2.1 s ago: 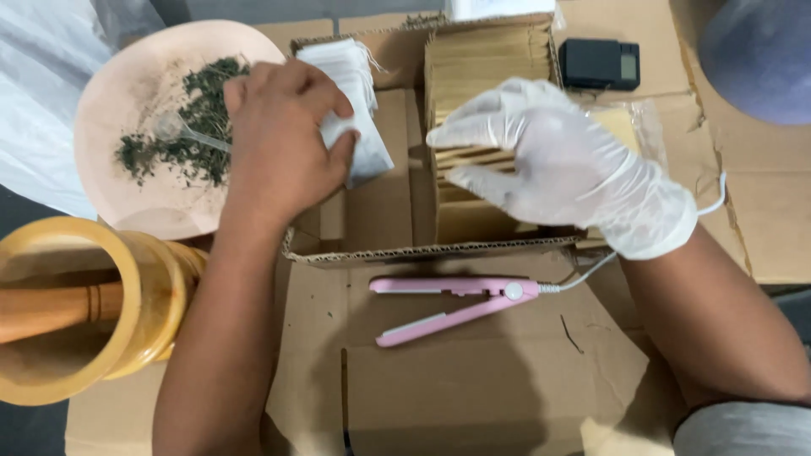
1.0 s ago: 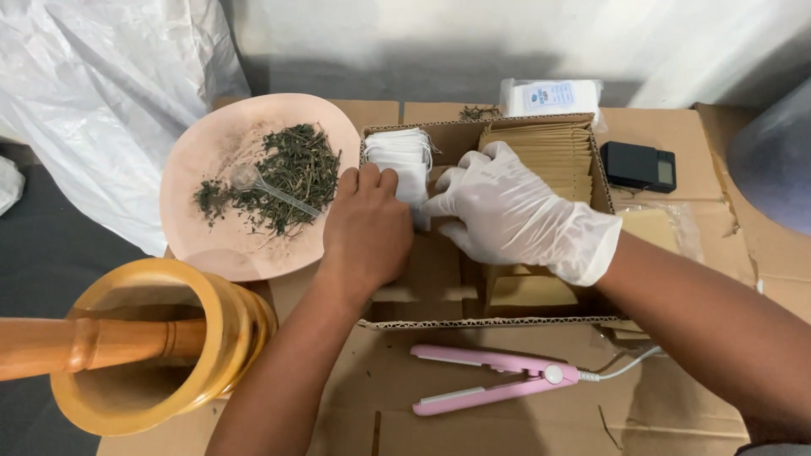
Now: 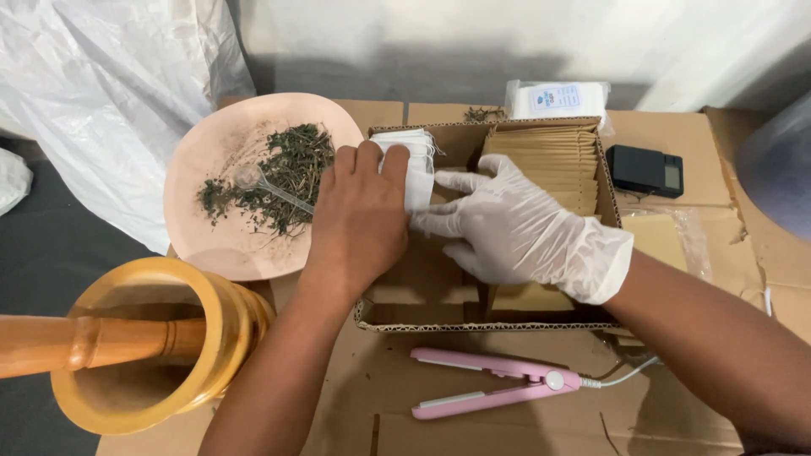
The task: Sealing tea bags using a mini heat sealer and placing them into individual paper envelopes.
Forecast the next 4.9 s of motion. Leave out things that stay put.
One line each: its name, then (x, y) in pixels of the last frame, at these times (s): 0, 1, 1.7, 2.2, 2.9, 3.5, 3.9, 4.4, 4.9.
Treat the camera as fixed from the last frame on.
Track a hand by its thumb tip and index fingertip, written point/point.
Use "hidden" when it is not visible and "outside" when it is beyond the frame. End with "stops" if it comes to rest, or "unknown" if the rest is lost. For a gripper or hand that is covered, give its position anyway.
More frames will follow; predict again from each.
white tea bag with string: (417, 193) (418, 202) (416, 198) (467, 211) (545, 247) (539, 261) (526, 282) (475, 305) (470, 295)
pink mini heat sealer: (497, 380) (497, 380) (497, 380) (497, 380) (497, 380) (497, 380) (497, 380) (470, 376) (488, 412)
left hand: (397, 212)/(394, 166) (399, 225)/(402, 184) (410, 200)/(409, 167) (490, 214)/(466, 171) (517, 253)/(500, 191) (514, 278)/(518, 237) (487, 301)/(498, 281) (436, 311)/(438, 303) (437, 305)/(427, 294)
right hand: (448, 252)/(420, 228) (444, 253)/(418, 236) (450, 239)/(432, 229) (513, 240)/(488, 242) (574, 278)/(565, 284) (583, 269)/(584, 263) (574, 303)/(581, 285) (499, 435)/(499, 384) (517, 434)/(510, 396)

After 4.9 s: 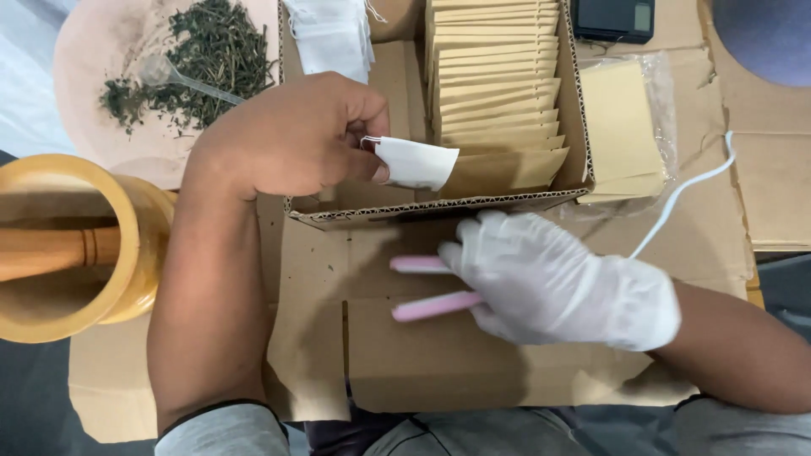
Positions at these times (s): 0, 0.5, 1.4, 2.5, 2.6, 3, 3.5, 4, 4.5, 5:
white tea bag with string: (416, 163) (404, 121) (407, 90) (406, 120) (406, 121) (406, 95) (406, 119) (401, 126) (397, 121) hidden
pink mini heat sealer: (450, 285) (518, 143) (450, 83) (439, 88) (438, 90) (435, 91) (435, 87) (436, 90) stops
left hand: (381, 178)/(369, 168) (384, 139)/(374, 133) (369, 113)/(382, 105) (381, 124)/(382, 115) (381, 122)/(385, 116) (376, 119)/(385, 109) (381, 123)/(378, 116) (380, 148)/(386, 108) (424, 141)/(416, 60) (429, 134)/(425, 103)
right hand: (479, 300)/(470, 267) (567, 185)/(428, 114) (405, 131)/(437, 33) (401, 127)/(440, 48) (402, 126)/(436, 47) (410, 115)/(427, 39) (412, 108)/(430, 41) (411, 105)/(436, 58) (420, 106)/(437, 59) (422, 103)/(443, 63)

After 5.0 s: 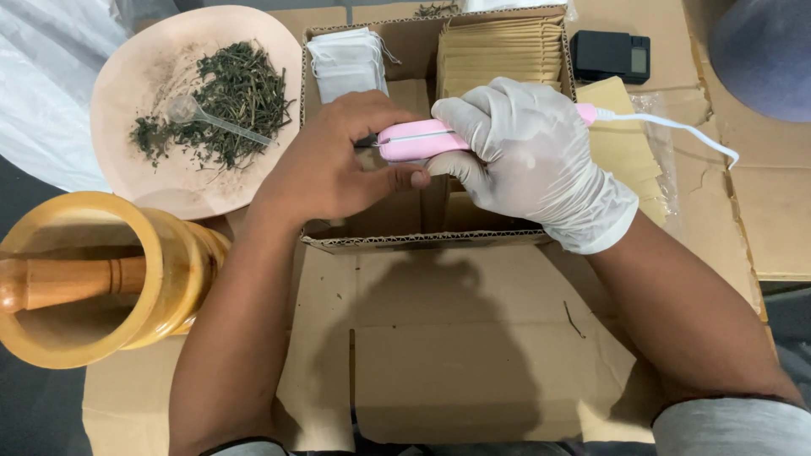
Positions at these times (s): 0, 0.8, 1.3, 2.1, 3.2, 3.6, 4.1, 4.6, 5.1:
white tea bag with string: hidden hidden hidden (416, 123) (406, 131) (407, 131) (411, 136) (414, 161) (414, 163)
left hand: (433, 175)/(430, 147) (426, 174)/(433, 149) (429, 175)/(433, 143) (392, 160)/(416, 107) (398, 161)/(410, 105) (403, 160)/(405, 98) (400, 161)/(402, 98) (407, 163)/(404, 99) (409, 165)/(406, 101)
right hand: (427, 147)/(446, 111) (433, 139)/(445, 109) (430, 144)/(444, 108) (418, 150)/(443, 101) (439, 151)/(431, 77) (437, 146)/(428, 76) (423, 149)/(425, 90) (423, 147)/(425, 96) (423, 146)/(425, 97)

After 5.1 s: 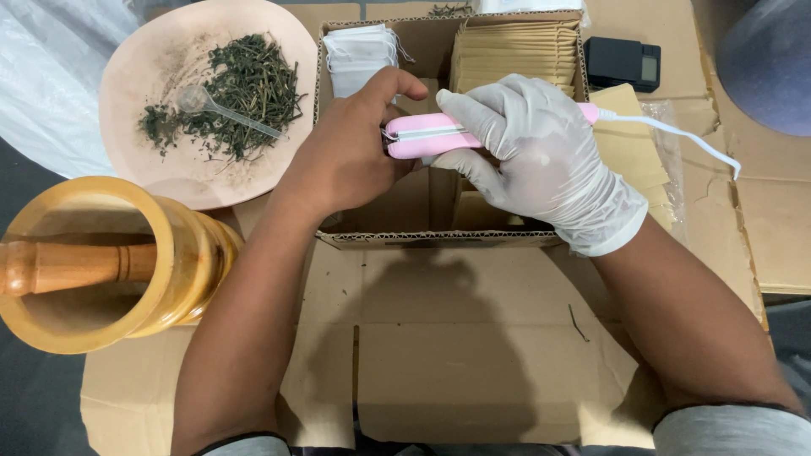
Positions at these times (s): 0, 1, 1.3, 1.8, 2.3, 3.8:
left hand: (423, 162)/(422, 98) (438, 164)/(439, 150) (445, 153)/(423, 147) (431, 123)/(392, 122) (452, 146)/(386, 149) (447, 146)/(376, 153)

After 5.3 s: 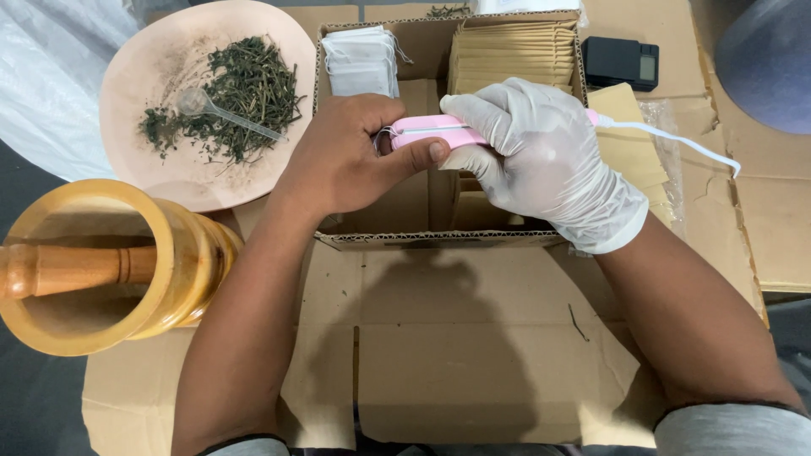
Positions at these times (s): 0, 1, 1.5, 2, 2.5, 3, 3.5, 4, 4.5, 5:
white tea bag with string: hidden hidden hidden (408, 156) (416, 152) (385, 127) (380, 127) (382, 128) (379, 127) (419, 130)
pink mini heat sealer: (456, 132) (455, 131) (455, 130) (456, 127) (462, 118) (461, 118) (458, 123) (462, 116) (458, 128) (458, 130)
left hand: (444, 148)/(374, 153) (446, 147)/(372, 154) (445, 149)/(373, 153) (443, 159)/(376, 152) (420, 163)/(411, 129) (415, 159)/(410, 121) (419, 156)/(403, 122) (415, 164)/(404, 126) (415, 154)/(413, 96) (404, 153)/(411, 100)
right hand: (454, 146)/(449, 99) (453, 148)/(449, 97) (453, 147)/(449, 96) (450, 136)/(448, 89) (449, 140)/(452, 84) (450, 136)/(455, 81) (443, 144)/(449, 94) (447, 135)/(454, 91) (443, 146)/(450, 92) (442, 145)/(448, 93)

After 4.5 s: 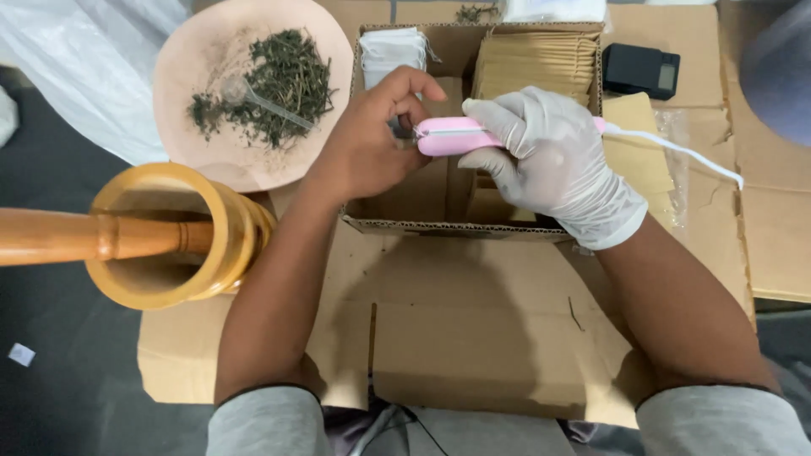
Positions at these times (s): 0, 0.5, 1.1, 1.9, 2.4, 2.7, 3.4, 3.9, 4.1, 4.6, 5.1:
white tea bag with string: (405, 128) (441, 133) (439, 134) (410, 138) (446, 157) (448, 157) (448, 157) (449, 154) (448, 150) (431, 127) (438, 134)
pink mini heat sealer: (476, 134) (476, 135) (473, 135) (472, 138) (473, 138) (472, 138) (473, 137) (473, 136) (474, 130) (479, 110) (480, 112)
left hand: (436, 154)/(438, 103) (426, 152)/(436, 106) (437, 155)/(434, 114) (446, 176)/(442, 131) (450, 165)/(432, 144) (451, 165)/(430, 145) (452, 164)/(433, 144) (453, 159)/(431, 139) (450, 151)/(424, 134) (433, 119)/(423, 104) (433, 124)/(419, 109)
right hand: (462, 148)/(471, 102) (461, 147)/(470, 102) (460, 149)/(471, 102) (460, 153)/(472, 104) (457, 152)/(471, 105) (457, 153)/(469, 106) (458, 154)/(470, 105) (459, 154)/(470, 105) (457, 145)/(471, 95) (470, 125)/(502, 80) (469, 131)/(501, 81)

